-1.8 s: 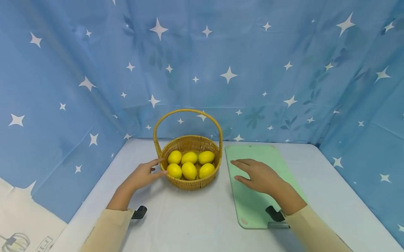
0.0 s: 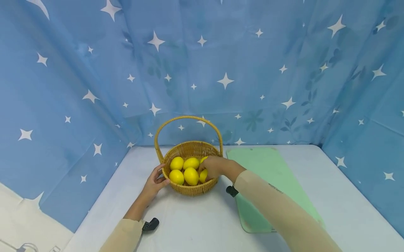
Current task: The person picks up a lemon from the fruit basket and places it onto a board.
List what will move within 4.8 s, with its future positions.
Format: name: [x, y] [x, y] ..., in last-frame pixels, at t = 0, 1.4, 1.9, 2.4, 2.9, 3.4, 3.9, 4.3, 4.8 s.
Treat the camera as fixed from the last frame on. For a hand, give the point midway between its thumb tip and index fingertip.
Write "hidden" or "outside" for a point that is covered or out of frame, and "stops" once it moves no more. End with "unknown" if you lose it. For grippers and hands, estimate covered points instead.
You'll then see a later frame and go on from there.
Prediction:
yellow lemon: [205, 175] [236, 168] [244, 160] [239, 156] stops
right hand: [204, 178] [236, 171] [244, 162] [240, 157] stops

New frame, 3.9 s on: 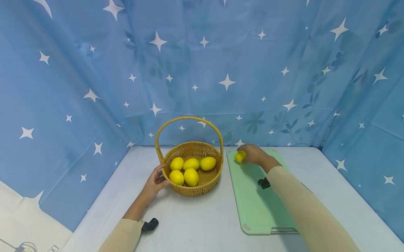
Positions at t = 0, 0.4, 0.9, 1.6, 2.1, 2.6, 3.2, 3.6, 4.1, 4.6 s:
right hand: [243, 157] [243, 159] [242, 158] [242, 159] [243, 159] [244, 161] [225, 166] [214, 165] [205, 167] [202, 165]

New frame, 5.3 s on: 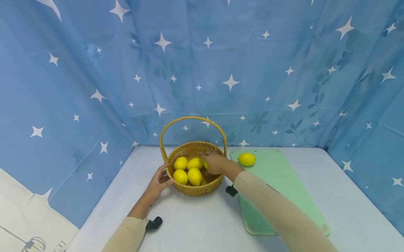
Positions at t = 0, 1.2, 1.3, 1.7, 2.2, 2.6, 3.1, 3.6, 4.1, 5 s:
yellow lemon: [207, 165] [207, 171] [207, 170] [207, 170] [210, 168] [217, 167] [232, 166] [247, 163] [260, 166] [274, 162]
right hand: [204, 165] [207, 167] [208, 167] [209, 169] [213, 168] [221, 166] [235, 168] [249, 165] [263, 167] [276, 163]

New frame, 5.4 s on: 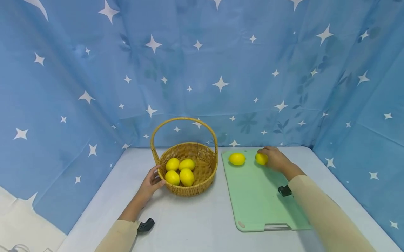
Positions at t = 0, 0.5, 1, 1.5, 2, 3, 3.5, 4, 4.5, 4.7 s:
right hand: [265, 159] [265, 159] [265, 157] [265, 157] [264, 158] [256, 156] [236, 161] [209, 169] [195, 171] [192, 170]

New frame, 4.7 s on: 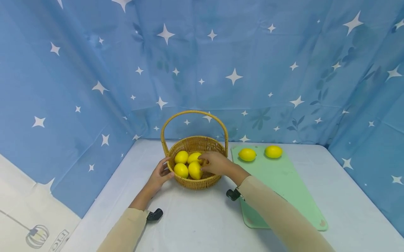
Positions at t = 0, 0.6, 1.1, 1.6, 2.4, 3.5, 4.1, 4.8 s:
yellow lemon: [195, 170] [195, 170] [195, 169] [198, 168] [204, 164] [222, 164] [235, 169] [247, 172]
right hand: [201, 165] [196, 168] [196, 169] [199, 169] [205, 165] [224, 163] [237, 169] [250, 174]

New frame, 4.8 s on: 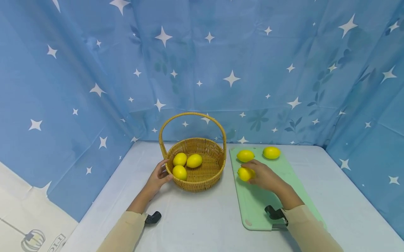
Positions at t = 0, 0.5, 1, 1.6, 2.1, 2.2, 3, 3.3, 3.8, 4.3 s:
right hand: [248, 175] [252, 176] [252, 177] [253, 176] [245, 170] [243, 170] [213, 170] [206, 171] [201, 167] [197, 164]

